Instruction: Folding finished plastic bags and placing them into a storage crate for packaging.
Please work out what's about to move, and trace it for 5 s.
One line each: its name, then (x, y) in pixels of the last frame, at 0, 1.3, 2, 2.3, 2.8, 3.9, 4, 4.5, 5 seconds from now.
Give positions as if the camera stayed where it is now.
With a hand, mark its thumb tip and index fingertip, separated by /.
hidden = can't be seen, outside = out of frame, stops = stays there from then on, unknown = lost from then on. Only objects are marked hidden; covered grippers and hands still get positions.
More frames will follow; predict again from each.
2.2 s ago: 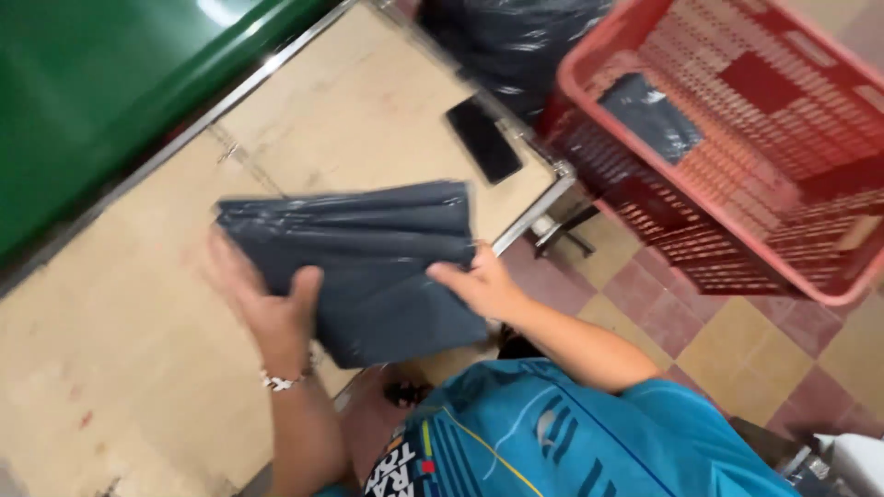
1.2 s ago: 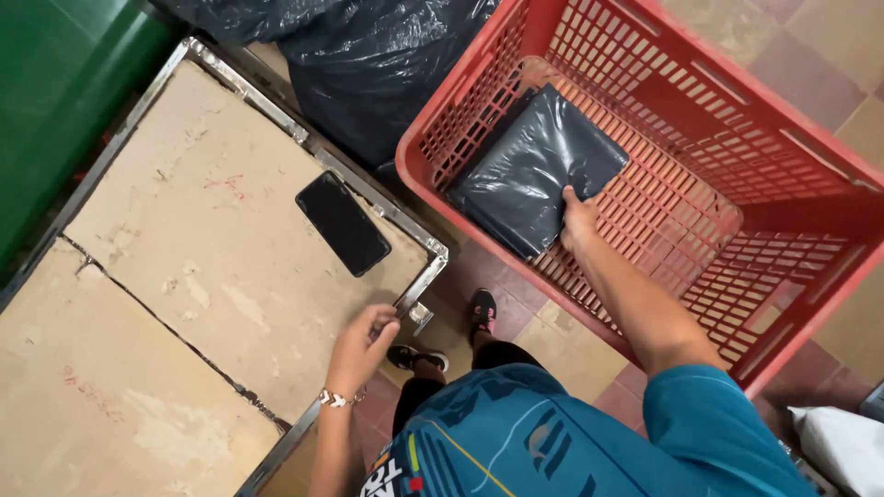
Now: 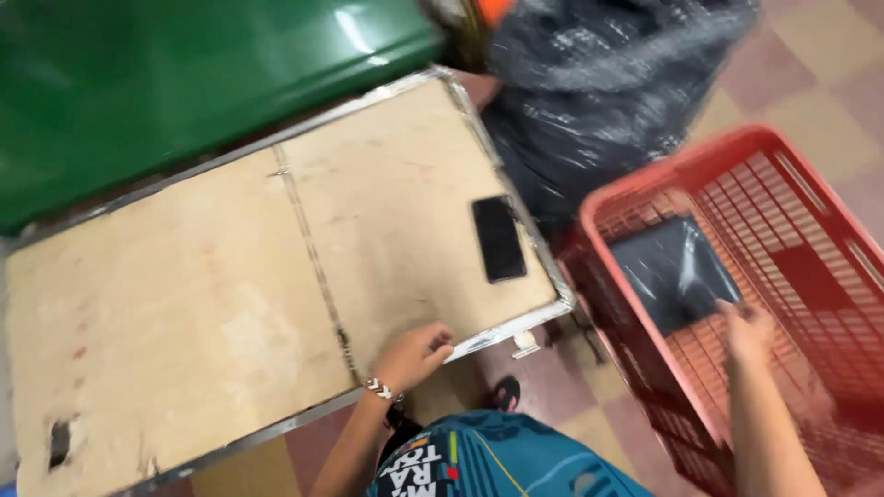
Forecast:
black plastic bags: hidden outside outside outside outside outside outside outside (102, 63)
left hand: (449, 350)/(448, 344) (180, 330)/(183, 339) (181, 330)/(179, 339) (181, 330)/(181, 339) (185, 330)/(185, 339) (128, 244)/(145, 249) (115, 233)/(138, 237) (89, 194)/(120, 194) (65, 224)/(89, 232)
right hand: (717, 300)/(723, 307) (304, 304)/(321, 274) (305, 302)/(322, 274) (306, 302)/(321, 274) (312, 301)/(325, 273) (303, 201)/(310, 198) (301, 185)/(307, 184) (303, 115)/(298, 123) (315, 140)/(323, 146)

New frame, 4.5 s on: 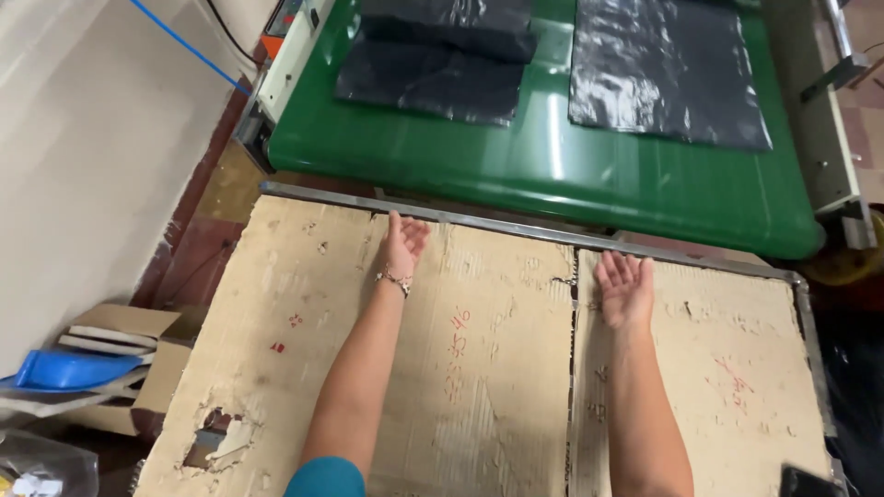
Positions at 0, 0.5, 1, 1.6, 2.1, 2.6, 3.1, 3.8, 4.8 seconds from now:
black plastic bags: (435, 58) (371, 190) outside (306, 483) outside outside outside outside (388, 339)
black plastic bags: (666, 69) (661, 188) (661, 364) stops
left hand: (391, 210)/(410, 221) (370, 243)/(366, 247) outside (381, 388)/(387, 364) outside outside outside outside (308, 337)/(299, 344)
right hand: (651, 260)/(630, 258) (651, 297)/(645, 299) outside (448, 487)/(467, 471) outside outside outside/(457, 493) outside (480, 262)/(512, 249)

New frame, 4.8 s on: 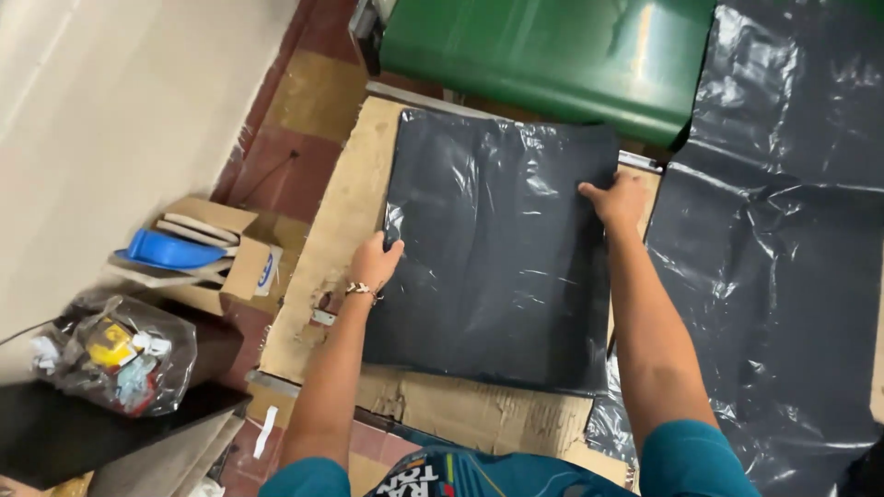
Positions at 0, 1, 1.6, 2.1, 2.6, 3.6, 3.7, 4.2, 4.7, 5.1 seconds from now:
black plastic bags: (495, 248) (495, 297) (492, 316) (481, 309) (480, 310) (439, 338) (435, 348) stops
black plastic bags: (780, 235) (780, 235) (780, 235) (780, 235) (780, 235) (780, 235) (783, 401) (802, 340) (814, 335) (834, 365)
left hand: (404, 242)/(392, 248) (391, 200)/(442, 218) (408, 253)/(396, 230) (415, 284)/(384, 251) (396, 371)/(398, 353) (380, 321)/(368, 311) (393, 333)/(376, 304) (661, 393)/(649, 349) (647, 390)/(651, 359) (627, 383)/(625, 355)
right hand: (580, 189)/(615, 179) (591, 322)/(580, 288) (583, 335)/(555, 321) (548, 292)/(583, 264) (486, 380)/(502, 340) (584, 431)/(581, 416) (655, 428)/(663, 421) (835, 369)/outside (821, 362)/(846, 368) (879, 427)/outside

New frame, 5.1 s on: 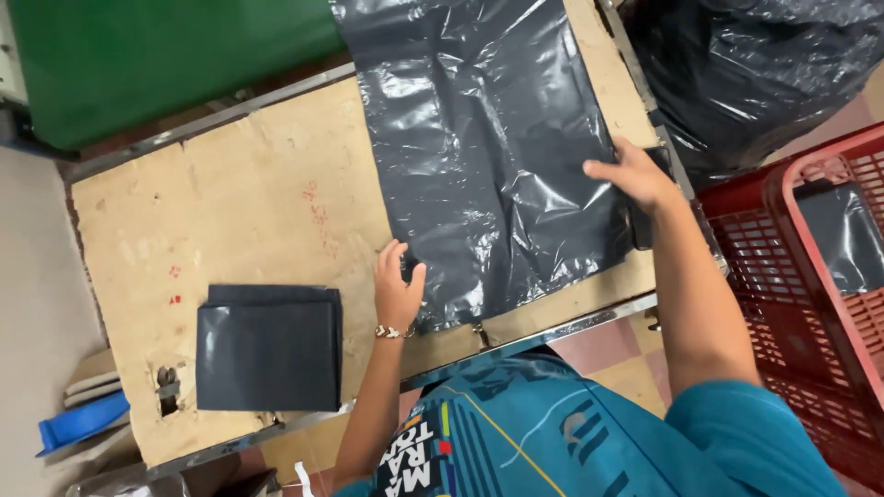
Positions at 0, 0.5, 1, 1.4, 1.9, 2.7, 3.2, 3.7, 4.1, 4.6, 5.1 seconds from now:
black plastic bags: (490, 152) (483, 134) (507, 176) (484, 254) (457, 189) (476, 183) (482, 188) (468, 180) (474, 187) (469, 181) (480, 246)
left hand: (420, 266)/(406, 245) (423, 300)/(391, 243) (374, 269)/(392, 261) (344, 313)/(358, 320) (363, 191)/(349, 195) (402, 317)/(385, 321) (393, 322)/(384, 332) (406, 229)/(371, 199) (441, 186)/(407, 157) (465, 177)/(472, 176) (327, 202)/(338, 209)
right hand: (582, 167)/(594, 138) (573, 121)/(598, 67) (658, 212)/(641, 191) (665, 242)/(650, 240) (525, 135)/(533, 126) (575, 254)/(589, 240) (583, 253)/(596, 231) (499, 216)/(497, 205) (522, 116)/(552, 96) (498, 75)/(504, 68) (564, 250)/(560, 247)

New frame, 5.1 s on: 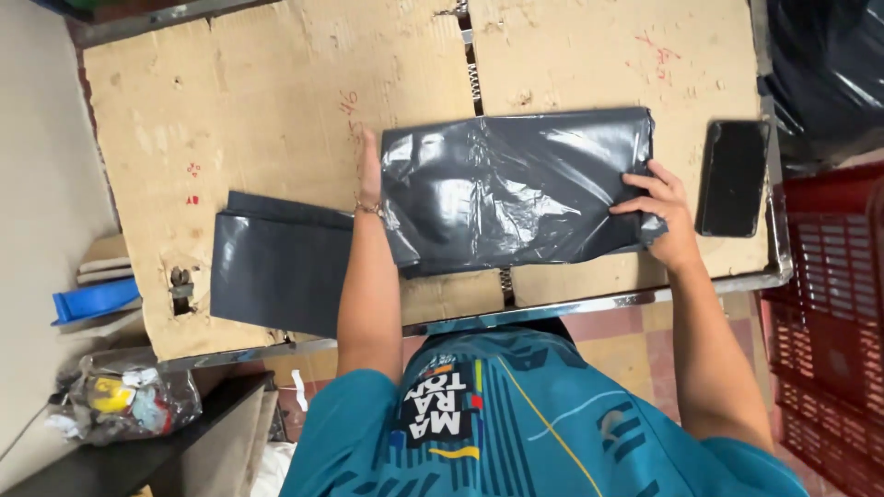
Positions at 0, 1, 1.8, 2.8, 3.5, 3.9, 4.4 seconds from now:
black plastic bags: (280, 265) (280, 265) (280, 265) (298, 249) (300, 238) (316, 295) outside
black plastic bags: (515, 191) (532, 188) (583, 194) (492, 273) (291, 251) (326, 305) outside
left hand: (359, 109)/(369, 121) (478, 276)/(466, 278) (528, 157)/(497, 146) (235, 251)/(224, 251) (237, 243)/(221, 233) (298, 289)/(278, 274) (571, 280)/(572, 246)
right hand: (618, 210)/(615, 206) (486, 288)/(488, 239) (605, 253)/(606, 261) (512, 255)/(524, 258) (326, 236)/(335, 221) (334, 309)/(332, 222) outside

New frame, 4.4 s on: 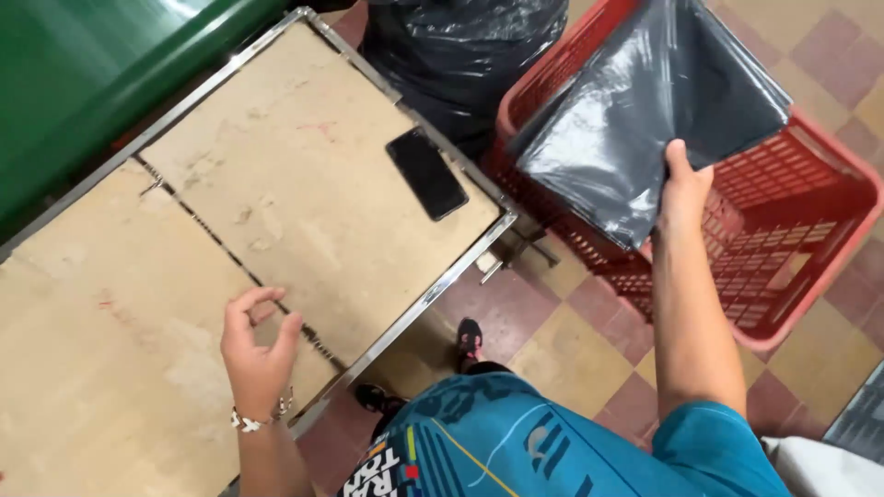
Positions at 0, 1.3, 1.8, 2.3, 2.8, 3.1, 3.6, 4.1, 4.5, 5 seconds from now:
black plastic bags: hidden outside outside outside outside outside outside outside (33, 394) outside
left hand: (293, 314)/(270, 290) outside (72, 387)/(50, 376) (166, 425)/(162, 415) (203, 391)/(208, 376) (90, 460)/(102, 439) outside outside outside outside
right hand: (677, 140)/(688, 134) (139, 253)/(152, 251) (100, 309)/(125, 305) (64, 345)/(72, 328) outside (139, 331)/(156, 325) (168, 393)/(124, 351) (224, 374)/(209, 384) (109, 236)/(125, 231) (99, 261)/(124, 230)

